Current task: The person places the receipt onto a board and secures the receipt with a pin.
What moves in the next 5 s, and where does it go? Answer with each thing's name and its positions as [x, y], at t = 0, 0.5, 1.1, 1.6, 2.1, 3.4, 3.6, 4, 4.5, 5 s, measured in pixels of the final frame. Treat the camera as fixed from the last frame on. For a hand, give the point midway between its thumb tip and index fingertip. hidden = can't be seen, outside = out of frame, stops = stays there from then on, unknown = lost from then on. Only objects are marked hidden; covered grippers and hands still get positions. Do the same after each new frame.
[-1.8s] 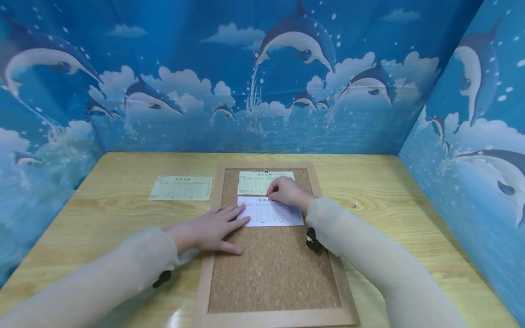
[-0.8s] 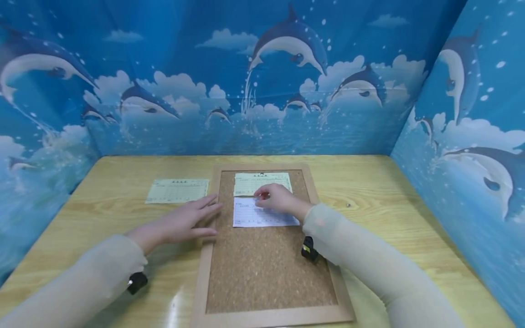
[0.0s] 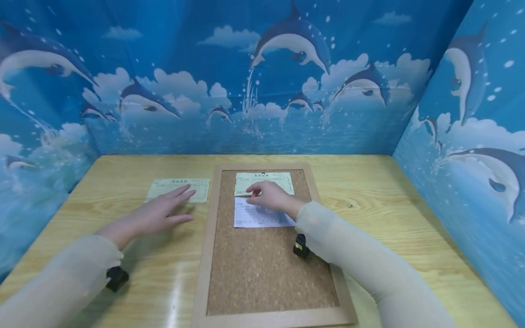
left hand: [194, 203] [180, 200] [164, 196] [163, 192] [160, 188] [156, 188] [156, 189] [157, 191] [157, 191] [144, 180]
right hand: [245, 197] [241, 197] [237, 194] [230, 195] [220, 191] [200, 186] [200, 193] [197, 185] [194, 185] [192, 181]

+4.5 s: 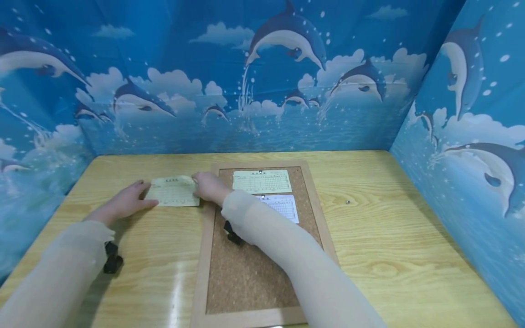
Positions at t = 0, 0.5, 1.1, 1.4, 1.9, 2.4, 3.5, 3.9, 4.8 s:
pale yellow receipt: [173, 191] [168, 187] [166, 189] [166, 191] [167, 195] [172, 199] [187, 203] [192, 208] [205, 214]
left hand: [153, 191] [140, 180] [136, 186] [136, 190] [135, 194] [138, 198] [153, 202] [157, 207] [172, 215]
right hand: [191, 185] [189, 181] [196, 181] [198, 192] [201, 194] [206, 198] [222, 204] [226, 207] [240, 213]

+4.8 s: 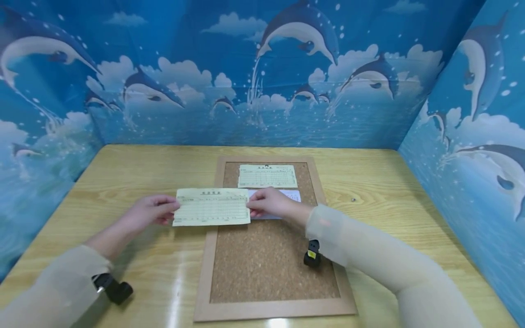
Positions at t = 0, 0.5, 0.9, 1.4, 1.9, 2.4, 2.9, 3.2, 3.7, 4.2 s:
pale yellow receipt: [212, 207] [222, 211] [227, 213] [231, 215] [236, 216] [242, 218] [249, 221] [254, 224] [260, 229] [266, 234]
left hand: [179, 206] [189, 211] [193, 213] [198, 215] [203, 216] [209, 218] [216, 222] [221, 225] [227, 230] [233, 235]
right hand: [246, 207] [256, 211] [259, 213] [264, 216] [270, 217] [275, 220] [282, 223] [286, 225] [292, 229] [298, 235]

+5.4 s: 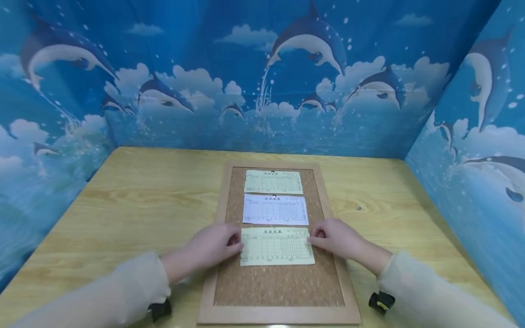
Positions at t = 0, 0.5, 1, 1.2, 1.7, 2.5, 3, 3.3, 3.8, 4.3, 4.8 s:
left hand: [242, 250] [257, 263] stops
right hand: [309, 242] [302, 245] [302, 244] [302, 244] [303, 246] [310, 235] [329, 223] [334, 221] [352, 211] [361, 211] [361, 212]

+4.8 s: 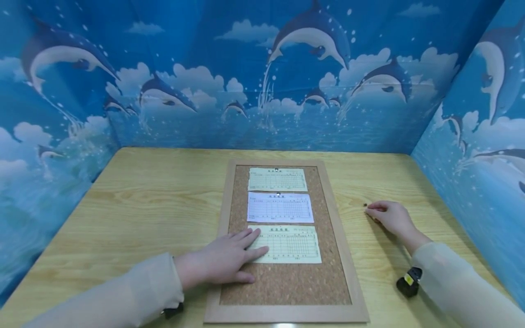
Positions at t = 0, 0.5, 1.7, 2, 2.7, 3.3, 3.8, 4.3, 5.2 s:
small metal pin: [365, 205] [365, 205] [362, 202] [363, 203] [361, 204] [354, 204] [335, 206] [317, 213] [298, 218]
right hand: [367, 209] [365, 207] [362, 204] [362, 204] [363, 205] [356, 204] [335, 206] [319, 214] [298, 220]

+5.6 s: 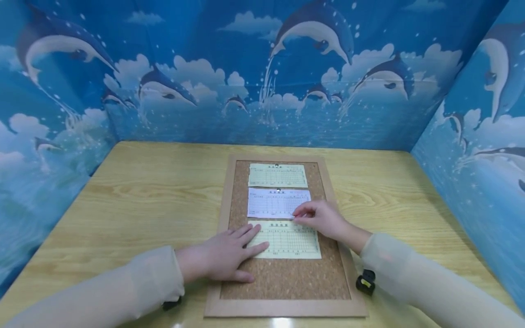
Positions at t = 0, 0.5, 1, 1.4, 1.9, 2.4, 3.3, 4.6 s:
small metal pin: [293, 217] [286, 221] [281, 221] stops
right hand: [292, 221] [284, 225] [281, 224] stops

